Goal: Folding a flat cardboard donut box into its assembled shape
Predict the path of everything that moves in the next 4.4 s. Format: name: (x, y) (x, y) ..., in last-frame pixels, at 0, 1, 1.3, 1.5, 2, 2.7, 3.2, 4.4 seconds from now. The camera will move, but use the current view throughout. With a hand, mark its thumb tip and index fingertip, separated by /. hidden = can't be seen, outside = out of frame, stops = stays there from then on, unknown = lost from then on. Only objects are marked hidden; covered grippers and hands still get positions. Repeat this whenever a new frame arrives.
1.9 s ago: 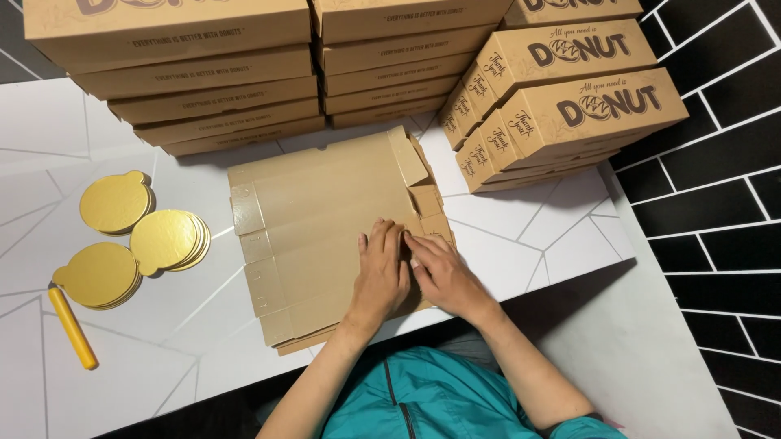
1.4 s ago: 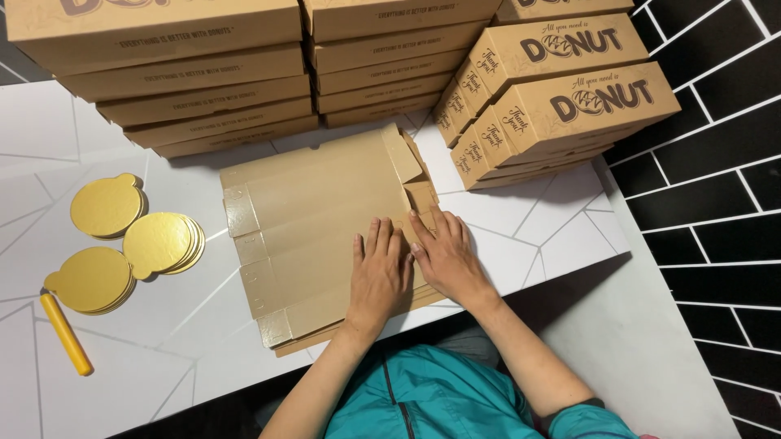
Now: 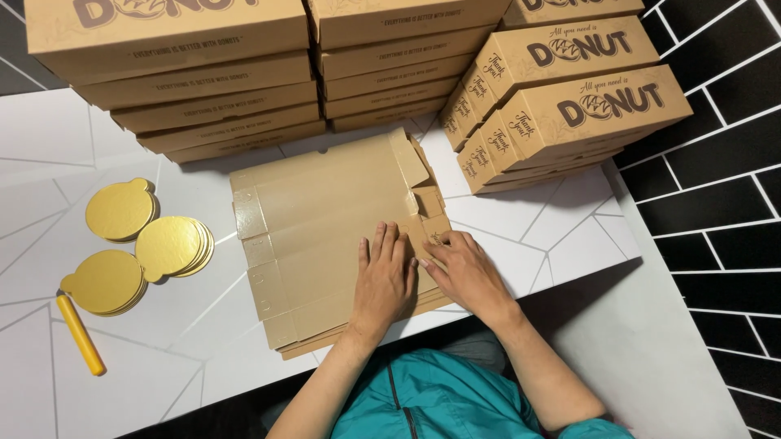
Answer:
left hand: (416, 263)/(405, 237) (408, 269)/(428, 240) (416, 271)/(420, 244) (424, 270)/(418, 246) (425, 270)/(418, 248) (423, 269)/(418, 247) (402, 276)/(417, 247) (264, 194)/(233, 168)
right hand: (426, 263)/(423, 247) (437, 291)/(428, 269) (431, 299)/(420, 276) (440, 291)/(431, 266) (440, 291)/(435, 267) (444, 293)/(443, 286) (450, 278)/(468, 248) (284, 201)/(283, 168)

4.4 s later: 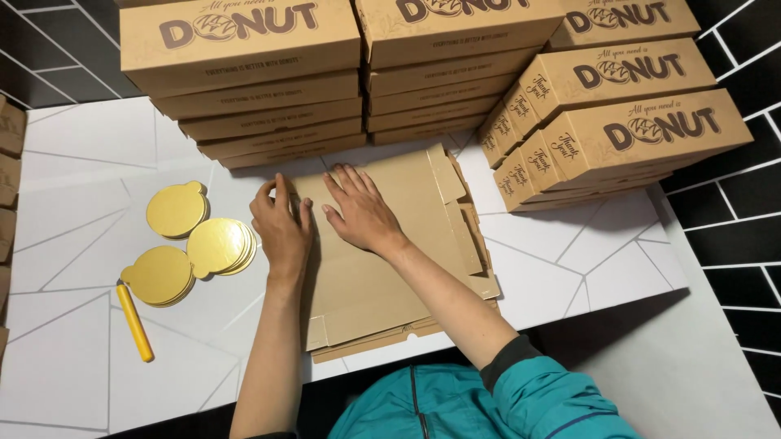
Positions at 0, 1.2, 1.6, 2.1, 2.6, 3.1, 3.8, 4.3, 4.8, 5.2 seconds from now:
left hand: (306, 202)/(279, 177) (309, 211)/(300, 182) (311, 213)/(298, 184) (300, 224)/(274, 207) (306, 229)/(274, 216) (313, 227)/(293, 216) (324, 230)/(309, 208) (318, 221)/(300, 199) (322, 234)/(307, 211) (339, 260)/(318, 242)
right hand: (325, 210)/(325, 179) (326, 209)/(314, 185) (326, 210)/(315, 187) (328, 211)/(318, 185) (332, 218)/(319, 208) (333, 215)/(317, 198) (341, 210)/(320, 202) stops

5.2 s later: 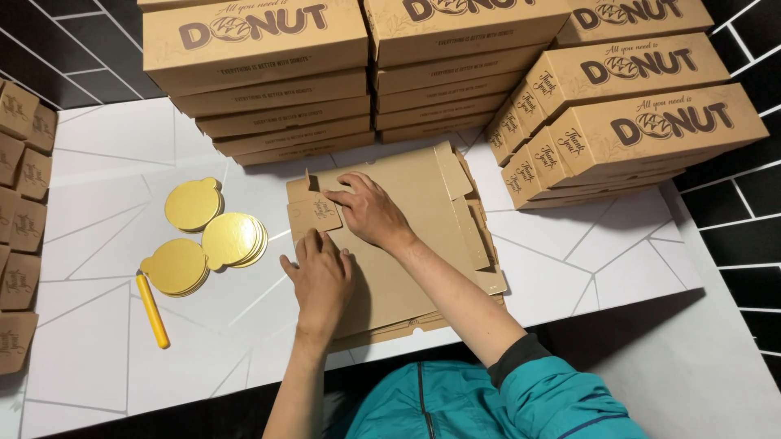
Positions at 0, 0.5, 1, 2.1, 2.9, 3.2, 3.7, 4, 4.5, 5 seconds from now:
left hand: (345, 253)/(325, 236) (311, 232)/(289, 226) (316, 263)/(291, 258) (348, 278)/(331, 257) (337, 262)/(320, 238) (339, 273)/(325, 254) (306, 258)/(281, 241) (302, 273)/(290, 276) (334, 295)/(304, 278) (354, 297)/(340, 271)
right hand: (348, 206)/(327, 195) (349, 204)/(331, 190) (342, 223)/(329, 210) (351, 239)/(335, 235) (352, 238)/(335, 234) (352, 238)/(337, 234) (356, 234)/(336, 217) (352, 239)/(334, 229) (344, 259)/(333, 254) (336, 260)/(324, 245)

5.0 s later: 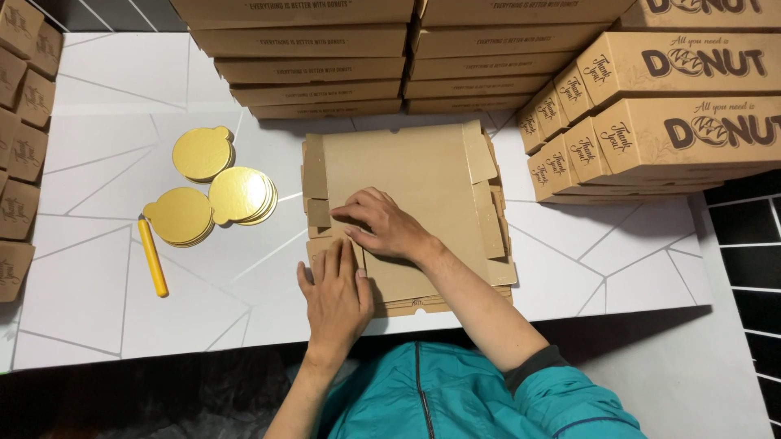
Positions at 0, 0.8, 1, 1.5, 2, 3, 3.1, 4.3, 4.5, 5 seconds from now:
left hand: (361, 272)/(349, 243) (349, 256)/(332, 226) (354, 276)/(334, 248) (365, 258)/(339, 233) (358, 297)/(341, 290) (336, 301)/(305, 294) (338, 302)/(312, 290) (370, 316)/(337, 280) (367, 306)/(337, 273) (370, 309)/(336, 276)
right hand: (346, 231)/(335, 214) (347, 229)/(331, 214) (346, 229)/(333, 215) (345, 231)/(335, 217) (344, 225)/(334, 213) (344, 278)/(335, 227) (347, 274)/(336, 227) stops

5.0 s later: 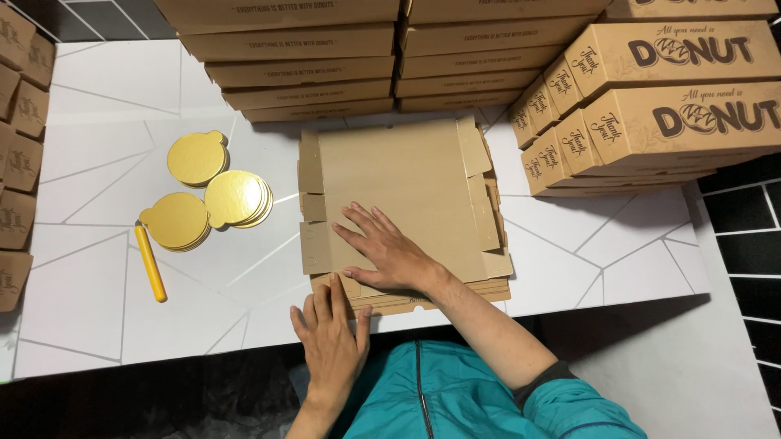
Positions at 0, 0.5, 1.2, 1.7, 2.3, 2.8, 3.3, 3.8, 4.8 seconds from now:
left hand: (368, 308)/(333, 276) (358, 316)/(340, 300) (335, 288)/(303, 271) (426, 199)/(412, 157) (474, 194)/(485, 166) (471, 173)/(464, 166) (468, 147)/(470, 137) (467, 147)/(469, 141) (469, 130)/(467, 144)
right hand: (345, 273)/(332, 225) (345, 272)/(332, 224) (355, 239)/(340, 223) (421, 190)/(417, 169) (465, 116)/(466, 111) (473, 137)/(476, 137) (469, 137)/(471, 142) (472, 138)/(473, 145) (487, 148)/(489, 137)

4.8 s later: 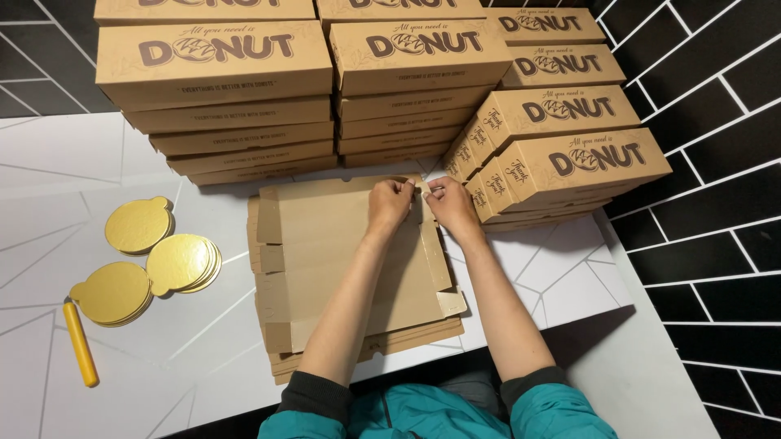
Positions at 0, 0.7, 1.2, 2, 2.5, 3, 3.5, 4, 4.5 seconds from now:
left hand: (410, 182)/(410, 195) (416, 183)/(410, 198) (415, 182)/(407, 196) (410, 196)/(412, 190) (419, 195)/(415, 192) (413, 195)/(411, 189) (414, 216)/(418, 209) (461, 266)/(432, 246) (452, 261)/(428, 245)
right hand: (428, 197)/(429, 187) (425, 189)/(420, 189) (423, 187)/(419, 190) (426, 187)/(423, 189) (423, 185)/(419, 187) (422, 200)/(411, 187) (422, 196)/(411, 186) (433, 220)/(431, 218) (435, 214)/(431, 203)

